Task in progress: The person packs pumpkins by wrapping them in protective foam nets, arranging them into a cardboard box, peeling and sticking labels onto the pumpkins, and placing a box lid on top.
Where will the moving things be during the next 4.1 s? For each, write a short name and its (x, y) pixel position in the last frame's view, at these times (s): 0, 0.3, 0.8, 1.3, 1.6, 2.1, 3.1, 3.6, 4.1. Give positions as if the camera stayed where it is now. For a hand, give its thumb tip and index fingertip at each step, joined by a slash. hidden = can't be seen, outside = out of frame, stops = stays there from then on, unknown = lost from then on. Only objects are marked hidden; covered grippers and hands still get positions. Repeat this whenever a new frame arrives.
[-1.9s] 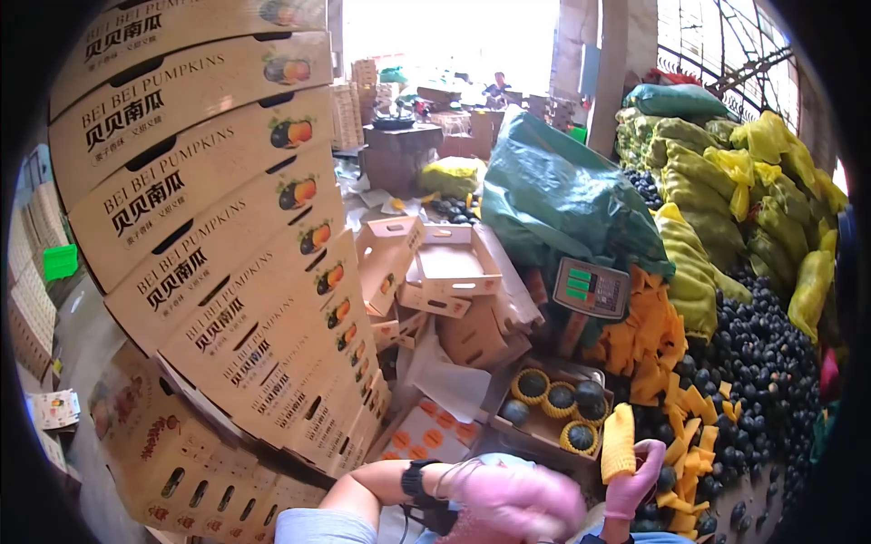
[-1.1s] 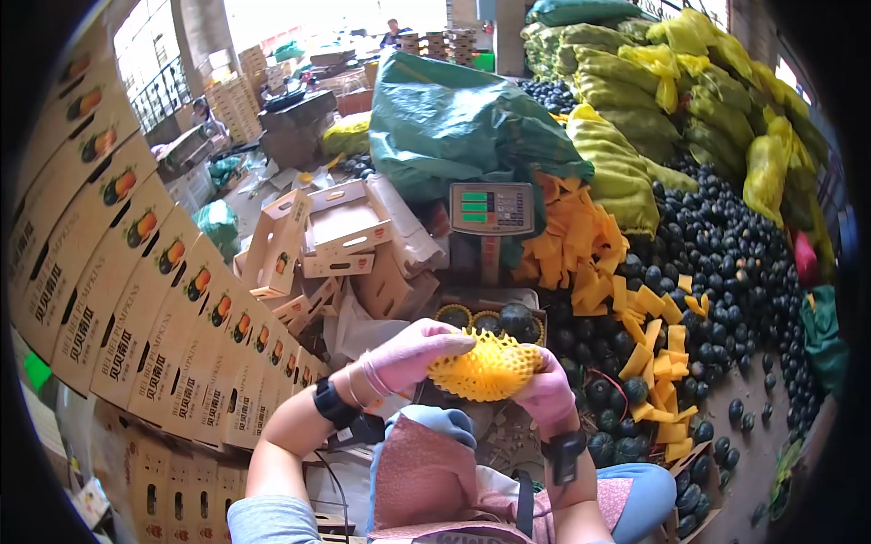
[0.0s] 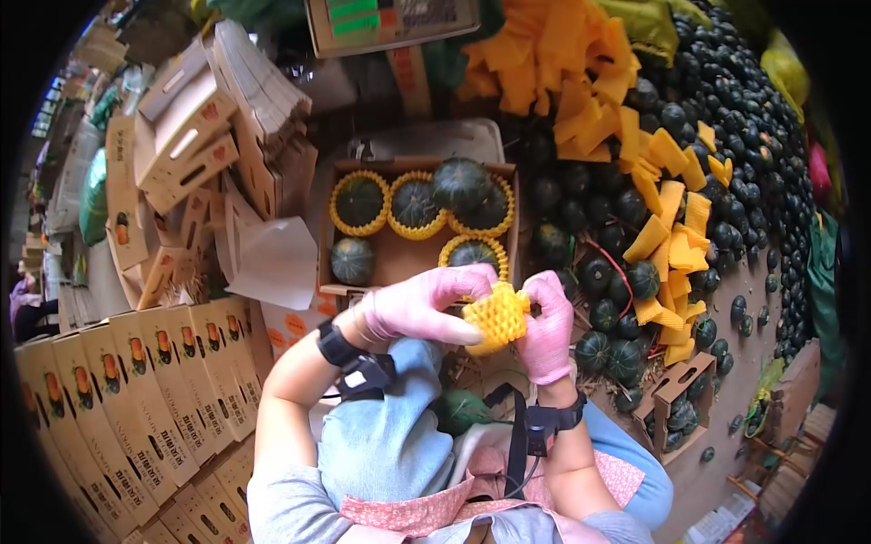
yellow foam net: (495, 318) (441, 274) (453, 183) (420, 206) (412, 202) (420, 205) (401, 240) (392, 256) (392, 256)
dark green pumpkin: (461, 184) (461, 184) (454, 197) (422, 209) (414, 204) (419, 206) (405, 241) (399, 257) (399, 257)
dark green pumpkin: (352, 260) (352, 260) (352, 260) (352, 260) (352, 260) (352, 260) (387, 270) (361, 262) (434, 268)
left hand: (475, 340)/(484, 323) (420, 204)/(437, 223) (437, 168)/(437, 168) (393, 176)/(389, 175) (392, 188)/(387, 163) (413, 266)/(409, 176) (387, 275)/(401, 237) (363, 281)/(353, 230) (397, 262)/(386, 244)
right hand: (515, 307)/(520, 302) (469, 292)/(453, 290) (483, 168)/(487, 169) (454, 174)/(463, 174) (447, 190)/(452, 179) (455, 210)/(455, 187) (423, 259)/(422, 242) (635, 234)/(649, 235) (618, 258)/(641, 244)

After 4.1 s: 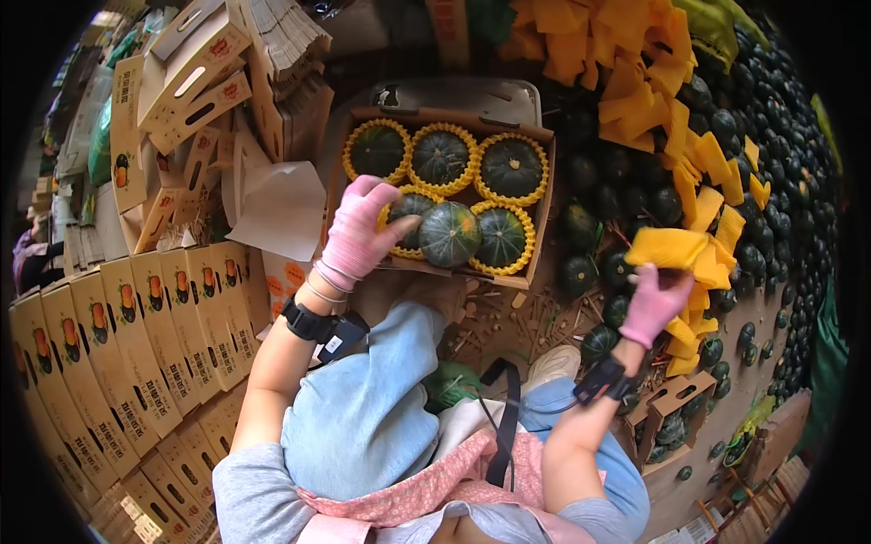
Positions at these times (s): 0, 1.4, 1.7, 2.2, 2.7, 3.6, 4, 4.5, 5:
yellow foam net: (667, 248) (564, 254) (538, 255) (493, 231) (487, 271) (450, 314) (421, 231) (414, 220) (409, 223)
dark green pumpkin: (449, 234) (467, 235) (450, 248) hidden hidden (435, 237) (414, 242) (411, 219) (406, 222)
left hand: (409, 223)/(399, 201) (478, 259)/(475, 207) (471, 223)/(463, 203) (468, 236)/(481, 220) (469, 284)/(476, 259) (434, 300)/(444, 302) (404, 204)/(409, 196) (381, 182)/(376, 170) (381, 209)/(388, 193)
right hand: (649, 260)/(674, 250) (596, 267)/(598, 267) (550, 264)/(564, 266) (509, 252)/(526, 243) (513, 261)/(525, 223) (521, 292)/(494, 277) (451, 218)/(460, 209) (458, 186)/(464, 177) (439, 227)/(431, 201)

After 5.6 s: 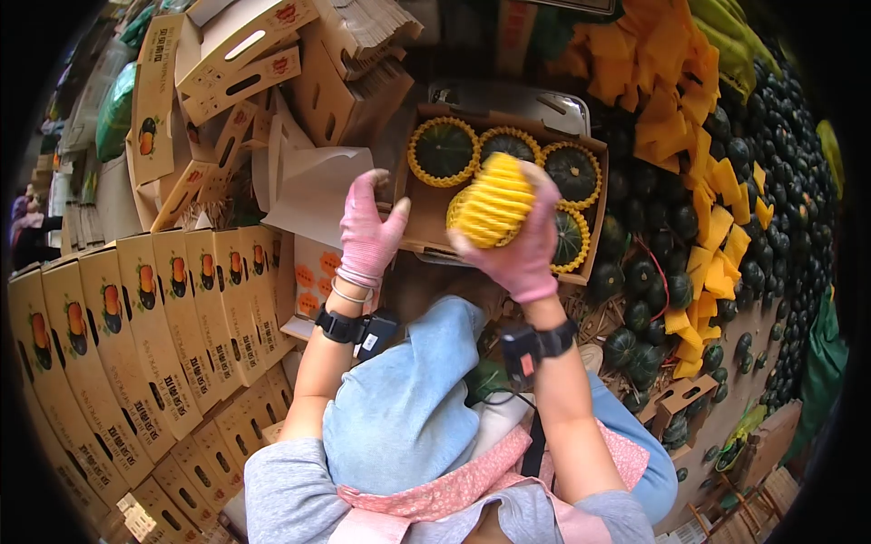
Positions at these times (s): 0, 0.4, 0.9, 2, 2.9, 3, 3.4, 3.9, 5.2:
yellow foam net: (493, 201) (425, 220) (417, 208) (428, 209) stops
dark green pumpkin: (495, 204) (435, 222) (420, 209) (428, 210) stops
white label sheet: (316, 193) (316, 193) (316, 193) (251, 151) (344, 260) (365, 244) (412, 239) (394, 250) (429, 226)
orange label sticker: hidden hidden hidden hidden hidden (390, 246) (439, 226) (422, 242) (503, 155)
orange label sticker: hidden hidden hidden hidden hidden hidden hidden (453, 293) (479, 258)
orange label sticker: hidden hidden hidden hidden hidden hidden hidden (409, 280) (429, 245)
orange label sticker: hidden hidden hidden hidden hidden hidden (383, 262) (360, 263) (384, 232)
left hand: (401, 198)/(385, 174) (395, 223)/(384, 204) (380, 224)/(371, 223) (264, 188)/(259, 173) (338, 267)/(343, 245) (340, 244)/(345, 213) (382, 228)/(393, 232) (363, 209)/(386, 219) (347, 205)/(351, 207)
right hand: (455, 227)/(519, 168) (426, 253)/(426, 193) (408, 232)/(426, 179) (449, 234)/(453, 209) (392, 272)/(377, 235) (425, 257)/(418, 220) (461, 235)/(448, 204) (441, 248)/(430, 231) (480, 274)/(491, 233)

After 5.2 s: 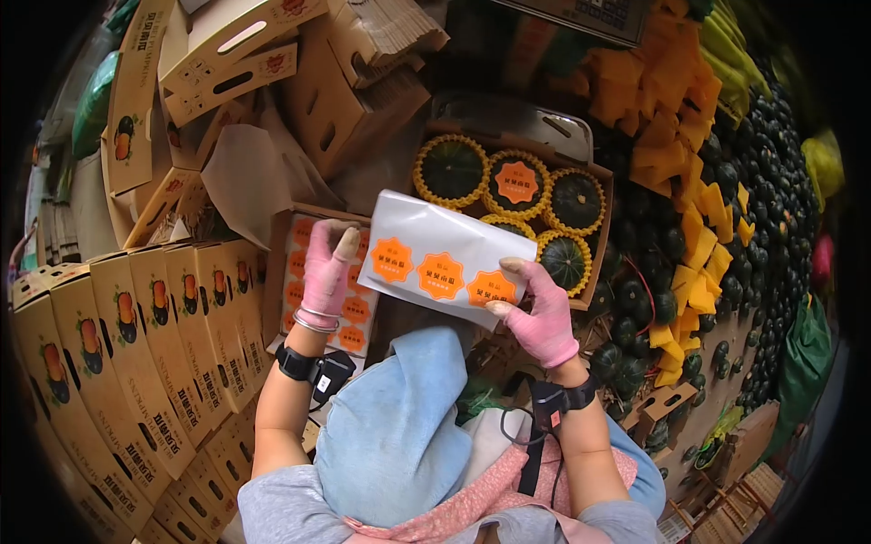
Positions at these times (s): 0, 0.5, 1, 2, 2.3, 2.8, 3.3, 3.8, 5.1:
white label sheet: (446, 258) (479, 298) (456, 324) (430, 315) (438, 314) (411, 308) (333, 232) (252, 143) (273, 185)
orange label sticker: (491, 288) (552, 324) (523, 268) (507, 252) stops
orange label sticker: (440, 275) (487, 307) (452, 323) (438, 319) (436, 237) stops
orange label sticker: (392, 260) (421, 289) (400, 301) (390, 297) (396, 302) (394, 301) (453, 171) (442, 167) (451, 169)
left hand: (350, 229)/(353, 228) (402, 285)/(418, 267) (389, 294)/(390, 299) (383, 288)/(386, 293) (386, 298)/(389, 294) (385, 302)/(388, 296) (252, 229)/(250, 223) (224, 240)/(213, 214) (311, 258)/(301, 245)
right hand: (492, 306)/(505, 265) (552, 316)/(554, 302) (528, 266)/(544, 228) (460, 311)/(465, 294) (445, 227)/(464, 209) (415, 288)/(426, 266) (458, 167)/(481, 139) (449, 158)/(444, 130) (483, 204)/(498, 173)

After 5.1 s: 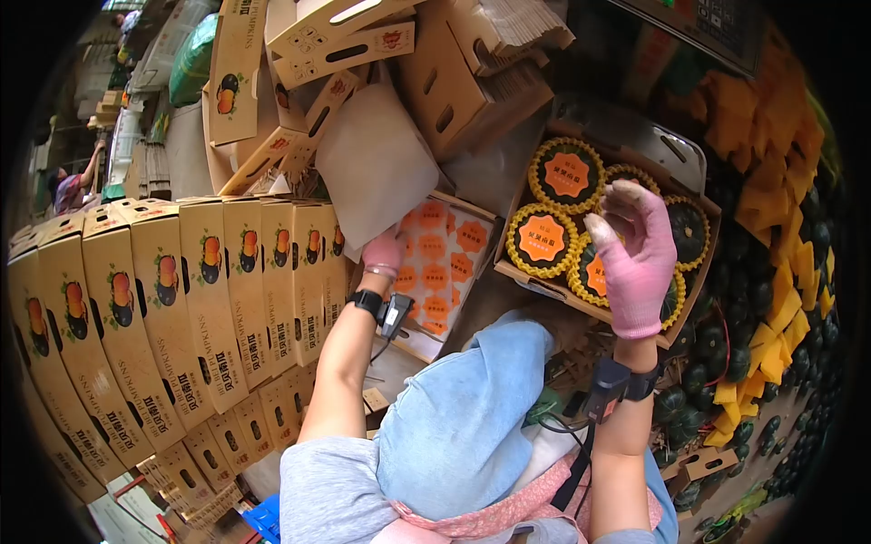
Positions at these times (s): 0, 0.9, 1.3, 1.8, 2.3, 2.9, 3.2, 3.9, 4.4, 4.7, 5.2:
white label sheet: (433, 265) (500, 272) (504, 276) (572, 350) (558, 349) (532, 277) (476, 285) (426, 259) (420, 270) (427, 275) (427, 275)
orange label sticker: hidden (520, 287) (519, 285) (614, 293) (661, 296) stops
orange label sticker: hidden hidden hidden hidden hidden hidden (543, 316) (697, 241) (686, 230) (687, 232) (691, 236)
left hand: (411, 235)/(403, 220) (494, 288)/(505, 232) (497, 269)/(511, 272) (517, 324)/(502, 352) (462, 421)/(509, 392) (526, 279)/(532, 278) (474, 261)/(478, 268) (381, 217)/(380, 216) (379, 231)/(371, 218) (388, 252)/(390, 252) (316, 48)/(287, 22)
right hand: (595, 219)/(614, 189) (525, 287)/(524, 263) (533, 296)/(539, 257) (671, 349)/(673, 335) (660, 296)/(679, 263) (601, 333)/(649, 252) (557, 322)/(560, 282) (708, 244)/(718, 204) (686, 234)/(700, 194) (671, 228)/(680, 220) (696, 299)/(717, 267)

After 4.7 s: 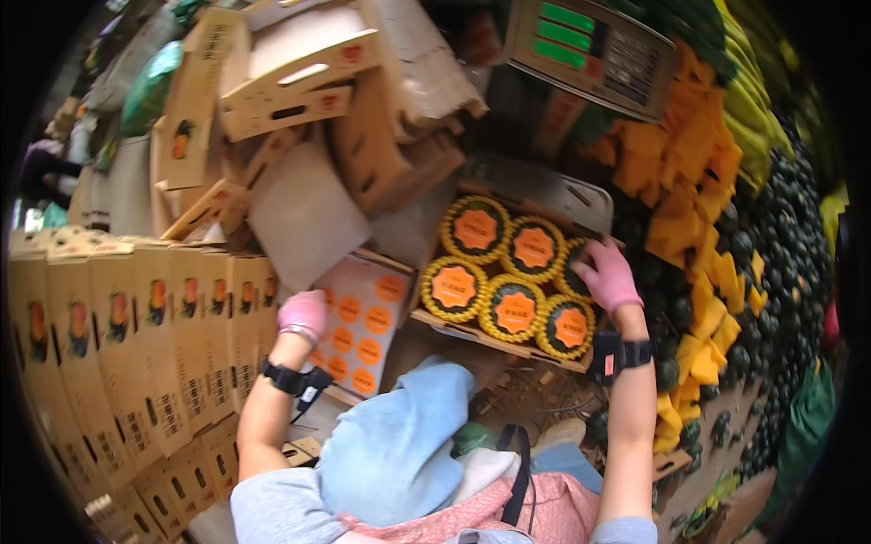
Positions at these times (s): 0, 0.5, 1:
printed cardboard box lid: (195, 102) (195, 102) (262, 7)
left hand: (316, 304)/(318, 304) (265, 107)/(245, 78) (142, 114)/(168, 88)
right hand: (578, 266)/(586, 258) (604, 323)/(620, 293) (635, 361)/(647, 350)

